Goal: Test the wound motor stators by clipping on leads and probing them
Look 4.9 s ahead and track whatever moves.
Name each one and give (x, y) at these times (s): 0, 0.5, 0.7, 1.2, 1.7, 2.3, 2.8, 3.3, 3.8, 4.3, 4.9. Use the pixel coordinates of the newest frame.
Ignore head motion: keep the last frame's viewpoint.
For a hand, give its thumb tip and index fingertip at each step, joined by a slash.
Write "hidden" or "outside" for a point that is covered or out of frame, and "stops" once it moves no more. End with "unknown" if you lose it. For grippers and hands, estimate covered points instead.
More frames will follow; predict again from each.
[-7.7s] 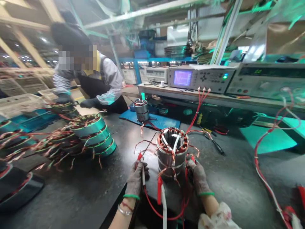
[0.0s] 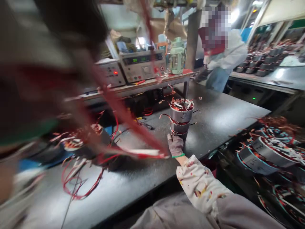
stack of wound stators: (181, 119) (151, 124) stops
large red high-voltage probe: hidden (169, 134) (146, 142) (133, 159) (136, 153) (138, 167) (141, 173) (133, 150) (164, 162) (184, 138) (175, 162)
single red clip lead of the probe tester: hidden (157, 152) (125, 179) (57, 180) (44, 186) (79, 184) (88, 187) (47, 177) (116, 161) (125, 133) (139, 151)
right hand: (167, 134)/(168, 135) (172, 181)/(176, 162) (150, 182)/(152, 163) (152, 176)/(143, 161) (152, 168)/(142, 154) (156, 178)/(147, 166) (159, 178)/(150, 168) (151, 167)/(145, 153) (182, 178)/(174, 164) (197, 165)/(195, 149) (192, 179)/(185, 169)

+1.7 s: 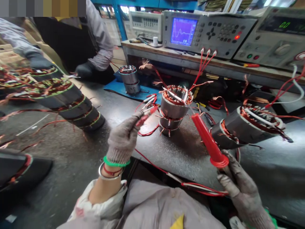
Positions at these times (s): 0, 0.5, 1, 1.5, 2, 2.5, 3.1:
large red high-voltage probe: (210, 142) (192, 151) (191, 157) (204, 136) (234, 177) (277, 176) (227, 179)
single red clip lead of the probe tester: (148, 114) (151, 126) (152, 131) (147, 108) (203, 141) (215, 117) (193, 136)
left hand: (142, 123)/(145, 112) (145, 131)/(146, 125) (146, 133)/(147, 129) (142, 115)/(142, 108) (189, 148)/(198, 137) (211, 125)/(211, 117) (190, 138)/(190, 134)
right hand: (218, 170)/(225, 153) (206, 177)/(205, 160) (207, 179)/(206, 163) (217, 168)/(219, 150) (251, 215)/(266, 202) (278, 221)/(299, 209) (243, 216)/(242, 200)

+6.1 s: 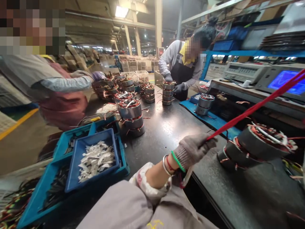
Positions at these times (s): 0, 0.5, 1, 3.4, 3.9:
red test leads with alligator clips: (234, 121) (233, 164) (262, 204) (241, 176) (235, 161)
left hand: (218, 145)/(220, 142) (214, 139)/(213, 131) outside (244, 185)/(234, 170) (207, 134)/(202, 127)

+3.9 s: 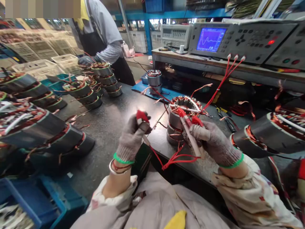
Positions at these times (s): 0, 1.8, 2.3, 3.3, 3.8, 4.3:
red test leads with alligator clips: (176, 140) (179, 130) (176, 135) (177, 143) (176, 141) (177, 138)
left hand: (149, 121)/(145, 115) (151, 116)/(147, 107) (160, 108)/(157, 111) (162, 106)/(157, 112) (162, 106)/(156, 110) (157, 111)/(155, 112)

